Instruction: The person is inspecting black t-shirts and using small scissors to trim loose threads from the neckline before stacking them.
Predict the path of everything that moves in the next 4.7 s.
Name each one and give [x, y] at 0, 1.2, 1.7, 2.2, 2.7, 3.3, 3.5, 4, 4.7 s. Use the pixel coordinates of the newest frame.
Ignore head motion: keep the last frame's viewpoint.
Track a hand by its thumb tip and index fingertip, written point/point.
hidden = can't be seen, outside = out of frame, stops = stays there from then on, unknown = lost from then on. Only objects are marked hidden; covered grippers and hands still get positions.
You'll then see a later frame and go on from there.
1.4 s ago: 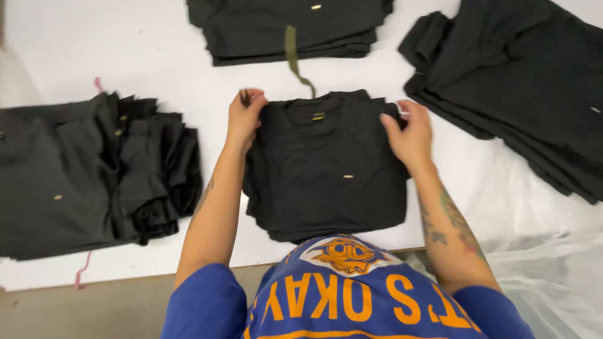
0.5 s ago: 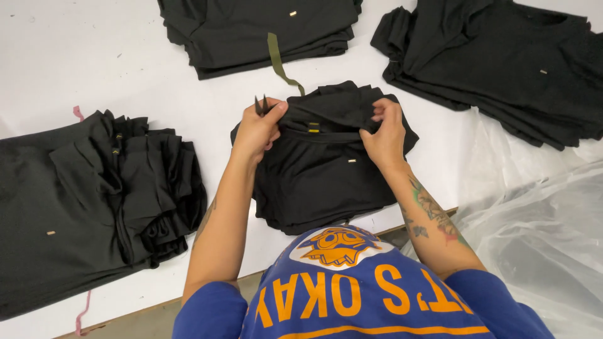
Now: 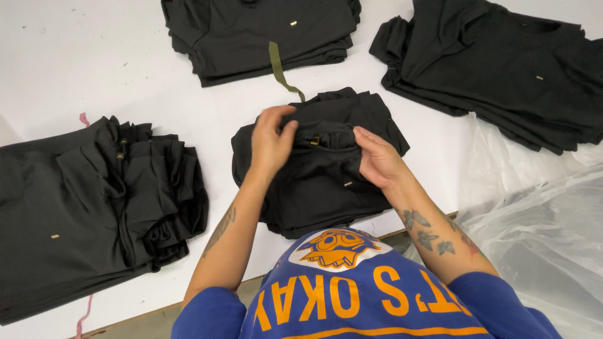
small black thread snips: hidden [308, 156] [322, 159] [331, 159] [298, 164] [314, 173] [317, 174] [313, 170] [301, 156]
left hand: [294, 124]/[293, 110] [330, 156]/[324, 146] [322, 163]/[326, 146] [325, 164]/[333, 148] [315, 162]/[310, 150] [325, 163]/[327, 158] [322, 163]/[325, 160] [324, 161]/[326, 154] [320, 154]/[322, 157]
right hand: [356, 134]/[346, 133] [337, 149]/[336, 146] [336, 155]/[334, 148] [336, 159]/[335, 152] [339, 153]/[339, 149] [339, 154]/[333, 155] [336, 156]/[330, 156] [337, 151]/[332, 152] [329, 152]/[331, 149]

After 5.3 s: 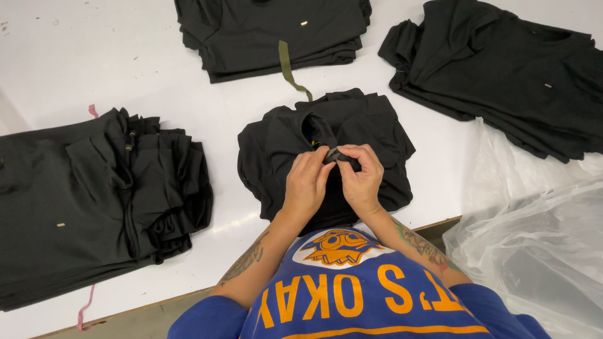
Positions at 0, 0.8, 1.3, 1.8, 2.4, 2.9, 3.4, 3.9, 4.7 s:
small black thread snips: [329, 156] [329, 157] [316, 161] [312, 172] [308, 169] [320, 170] [309, 163] [330, 158] [321, 156]
left hand: [333, 163]/[329, 146] [328, 159]/[324, 144] [330, 164]/[324, 148] [327, 163]/[328, 157] [324, 160]/[327, 155] [327, 161]/[329, 156] [318, 159]/[318, 155] [331, 163]/[328, 152] [325, 159]/[326, 148]

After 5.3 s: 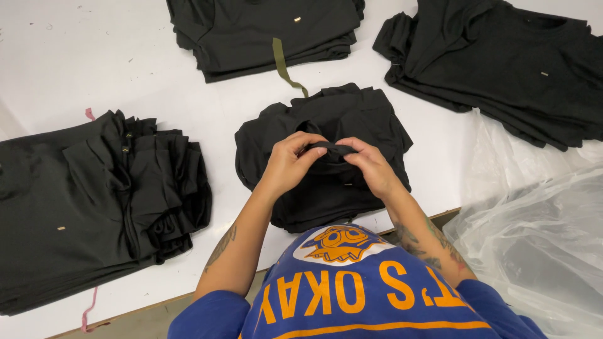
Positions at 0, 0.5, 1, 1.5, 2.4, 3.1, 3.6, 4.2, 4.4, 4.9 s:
small black thread snips: [301, 151] [300, 148] [303, 152] [311, 163] [310, 162] [303, 155] [327, 152] [326, 153] [327, 154] [300, 162]
right hand: [346, 154]/[335, 147] [340, 149]/[334, 148] [338, 146]/[333, 146] [343, 143]/[340, 146] [340, 146]/[336, 144] [340, 146]/[334, 146] [341, 143]/[333, 143] [339, 145]/[331, 142] [339, 146]/[331, 141] [333, 154]/[328, 151]

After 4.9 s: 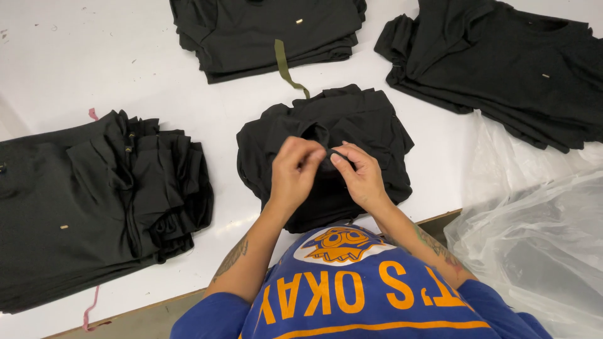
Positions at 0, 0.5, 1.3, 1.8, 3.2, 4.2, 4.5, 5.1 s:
small black thread snips: [301, 164] [291, 154] [275, 139] [292, 141] hidden [288, 109] [291, 110] [295, 115]
black t-shirt: [325, 169] [326, 169] [319, 168] [324, 169] [311, 167] [313, 161] [314, 161] [317, 165]
left hand: [323, 151]/[324, 147] [265, 139]/[265, 136] [299, 137]/[300, 133] [316, 138]/[321, 124] [243, 155]/[241, 139] [309, 121]/[310, 121] [312, 122]/[312, 123] [322, 128]/[320, 128]
right hand: [333, 156]/[329, 153] [387, 132]/[375, 128] [339, 150]/[330, 152] [345, 153]/[327, 150] [347, 140]/[346, 138] [329, 111]/[323, 113] [330, 118]/[324, 119] [336, 122]/[321, 122]

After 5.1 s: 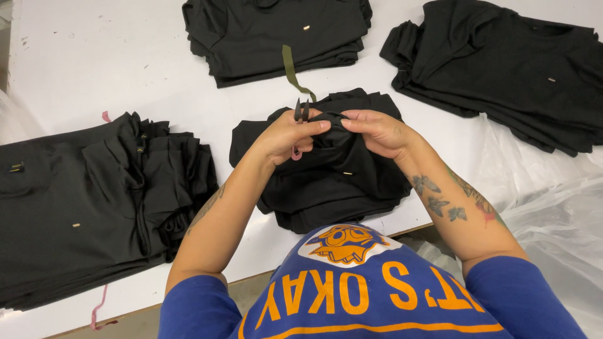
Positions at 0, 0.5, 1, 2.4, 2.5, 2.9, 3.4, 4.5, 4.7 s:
small black thread snips: [301, 114] [304, 115] [305, 114] [310, 123] stops
left hand: [328, 127]/[327, 127] [329, 133]/[331, 127] [325, 128]/[328, 124] [329, 130]/[331, 122] [330, 130]/[333, 122] [334, 131]/[336, 123] [332, 134]/[335, 128] [333, 134]/[335, 118] [333, 127]/[336, 110]
right hand: [342, 121]/[327, 122] [337, 128]/[332, 125] [343, 130]/[338, 127] [337, 140]/[338, 125] [338, 137]/[339, 123] [342, 131]/[340, 124] [341, 133]/[340, 127] [345, 140]/[356, 110] [353, 124]/[347, 115]

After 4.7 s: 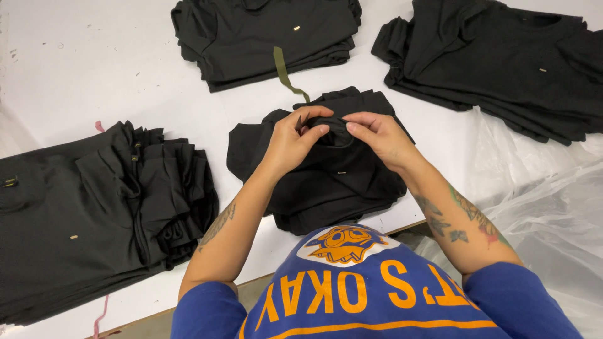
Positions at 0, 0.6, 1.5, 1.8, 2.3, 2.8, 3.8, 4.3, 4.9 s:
small black thread snips: [300, 125] [297, 132] [295, 140] [295, 138] [297, 140] [300, 140] [305, 151] stops
left hand: [326, 127]/[329, 111] [330, 124]/[328, 110] [312, 147]/[312, 140] [310, 144]/[313, 142] [317, 146]/[319, 133] [318, 146]/[322, 135] [325, 149]/[324, 148] [323, 145]/[324, 143] [321, 142]/[321, 142]
right hand: [346, 123]/[340, 115] [362, 109]/[357, 103] [320, 148]/[321, 131] [329, 144]/[329, 128] [336, 140]/[332, 123] [338, 139]/[336, 121] [336, 142]/[334, 142] [327, 151]/[332, 137] [326, 150]/[334, 124]

